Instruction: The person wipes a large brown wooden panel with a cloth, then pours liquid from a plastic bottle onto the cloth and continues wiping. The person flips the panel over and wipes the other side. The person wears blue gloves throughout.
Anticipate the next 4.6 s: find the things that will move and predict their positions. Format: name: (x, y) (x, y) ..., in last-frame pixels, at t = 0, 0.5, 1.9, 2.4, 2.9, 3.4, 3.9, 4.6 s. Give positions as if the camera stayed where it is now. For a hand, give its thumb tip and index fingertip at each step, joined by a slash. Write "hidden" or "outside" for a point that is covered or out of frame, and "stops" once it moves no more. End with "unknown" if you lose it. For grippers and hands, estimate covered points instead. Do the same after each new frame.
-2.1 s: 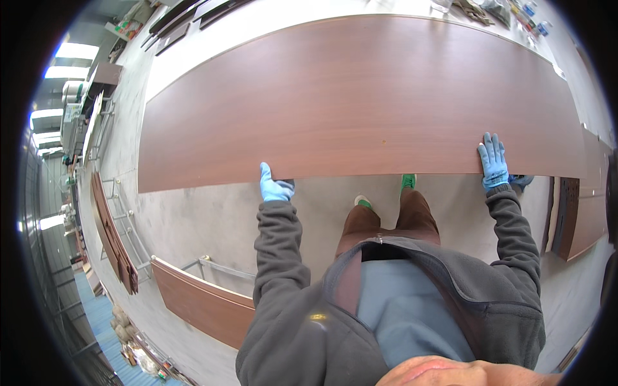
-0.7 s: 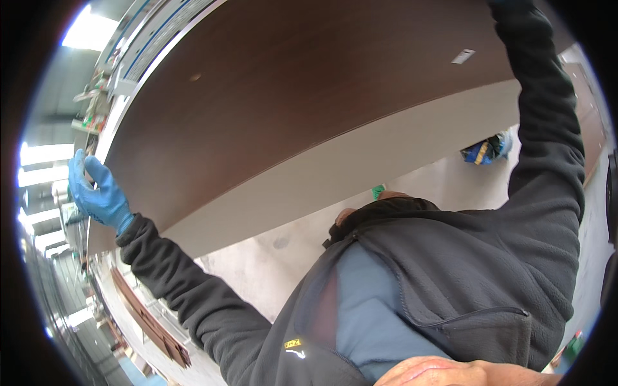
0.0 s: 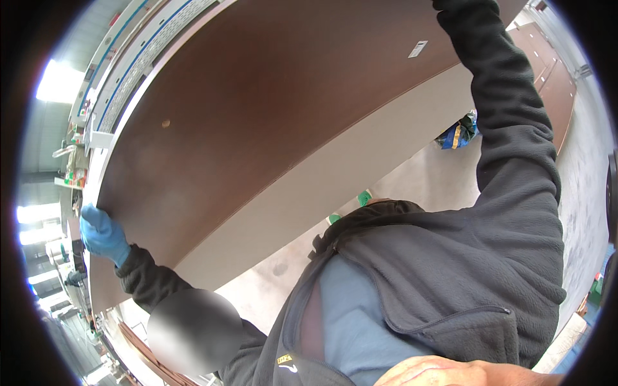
large brown wooden panel: (270, 111) (280, 83) (337, 194) (284, 134) (299, 129) (316, 153) (332, 168) (341, 186)
left hand: (87, 207)/(96, 207) (91, 215)/(95, 214) (146, 342)/(160, 338) (87, 214)/(102, 215) (119, 135)/(127, 156) (162, 115)/(163, 137) (194, 118)/(190, 126) (225, 119)/(220, 130)
right hand: outside outside (561, 77)/(534, 46) outside outside outside/(347, 1) (337, 19)/(346, 23) (355, 49)/(365, 53)

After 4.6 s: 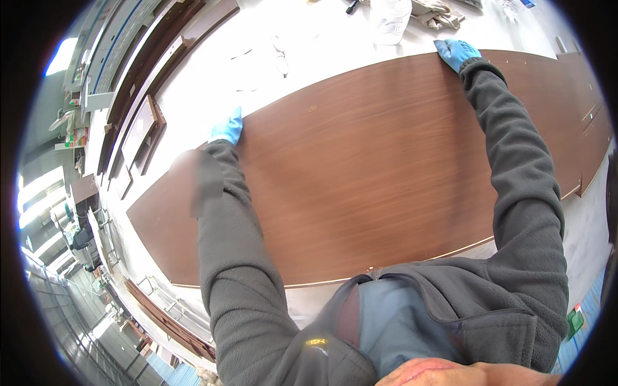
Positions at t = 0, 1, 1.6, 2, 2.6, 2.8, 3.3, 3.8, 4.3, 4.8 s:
large brown wooden panel: (367, 169) (320, 187) (326, 176) (345, 173) (395, 160) stops
beige wiping cloth: (436, 14) (436, 14) (436, 14) (436, 14) (436, 14) (436, 14) outside (530, 49) (515, 117) (526, 122)
left hand: (238, 105)/(231, 114) (296, 274)/(305, 265) (297, 275)/(305, 266) (293, 278)/(302, 268) (311, 251)/(287, 258) (370, 179)/(340, 168) (387, 152)/(359, 135) (386, 146)/(357, 132) (382, 142)/(354, 129) unknown
right hand: (435, 40)/(443, 46) (300, 103)/(299, 80) (287, 111)/(305, 91) (269, 124)/(280, 99) (413, 50)/(416, 35) (396, 29)/outside outside (547, 38)/(539, 35) (530, 109)/(528, 113) (534, 117)/(549, 107)

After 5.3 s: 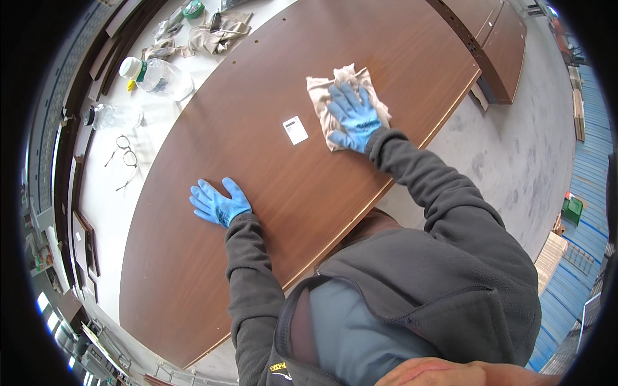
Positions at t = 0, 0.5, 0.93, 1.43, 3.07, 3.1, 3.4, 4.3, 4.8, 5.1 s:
beige wiping cloth: (346, 104) (361, 35) (279, 47) (303, 10) (339, 29) (327, 41) (349, 24) (439, 37) (402, 77) (447, 65)
left hand: (226, 179)/(199, 181) (226, 184)/(200, 185) (219, 194)/(197, 191) (215, 188)/(193, 192) (253, 149)/(224, 161) stops
right hand: (333, 128)/(333, 95) (337, 44)/(350, 20) (281, 45)/(268, 27) (300, 26)/(275, 14) (344, 31)/(339, 18) (334, 52)/(326, 36) (350, 44)/(343, 24) (423, 35)/(437, 22) (408, 90)/(404, 70) (429, 73)/(440, 53)

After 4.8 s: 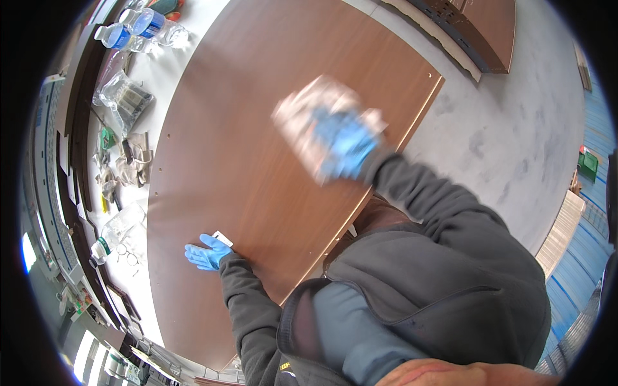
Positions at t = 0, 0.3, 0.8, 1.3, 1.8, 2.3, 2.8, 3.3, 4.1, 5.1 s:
beige wiping cloth: (323, 127) (388, 81) (422, 65) (392, 99) (457, 76) (373, 114) (364, 129) (403, 82) (363, 148) (363, 153)
right hand: (328, 151)/(320, 123) (357, 112)/(371, 75) (397, 86)/(417, 59) (377, 132)/(393, 96) (482, 69)/(476, 70) (349, 141)/(371, 105) (333, 156)/(360, 125) (373, 102)/(406, 78) (345, 184)/(362, 154) (423, 67)/(428, 76)

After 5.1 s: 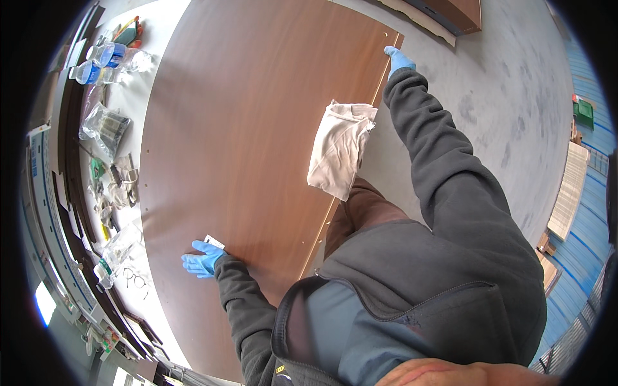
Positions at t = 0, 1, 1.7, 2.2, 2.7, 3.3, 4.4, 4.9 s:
beige wiping cloth: (341, 149) (293, 240) (284, 240) (299, 199) (265, 279) (263, 338) (250, 362) (255, 359)
left hand: (194, 242)/(184, 257) (193, 227)/(180, 244) (301, 313)/(309, 314) (315, 313)/(323, 307) (335, 323)/(344, 318) (304, 351)/(308, 346) (305, 360)/(308, 361) (294, 362)/(297, 360)
right hand: (381, 49)/(390, 58) (286, 266)/(267, 254) (279, 281)/(254, 266) (303, 252)/(274, 242) (284, 317)/(259, 320) (274, 360)/(261, 363) (260, 378)/(252, 380) (262, 377)/(253, 378)

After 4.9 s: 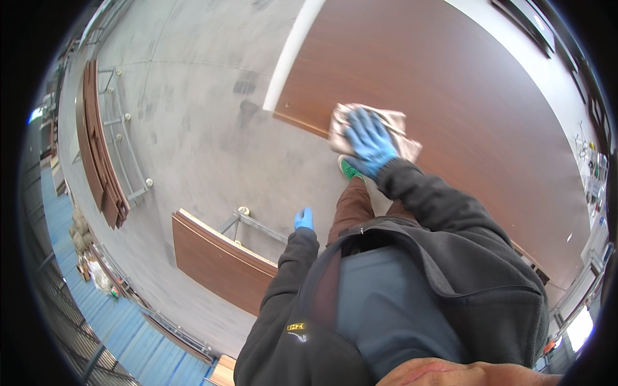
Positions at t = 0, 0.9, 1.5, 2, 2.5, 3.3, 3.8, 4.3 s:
beige wiping cloth: (372, 135) (431, 108) (376, 102) (525, 228) (400, 46) (514, 158) (475, 58) (368, 62)
left hand: (306, 205)/(308, 209) (320, 173)/(317, 173) (281, 174)/(285, 181) (307, 120)/(317, 121) (311, 142)/(318, 145) (289, 118)/(291, 126) (294, 123)/(298, 127) (290, 127)/(292, 135)
right hand: (348, 157)/(347, 126) (415, 97)/(435, 78) (360, 102)/(365, 77) (536, 217)/(538, 232) (383, 34)/(401, 17) (518, 142)/(526, 143) (467, 42)/(484, 37) (353, 67)/(352, 40)

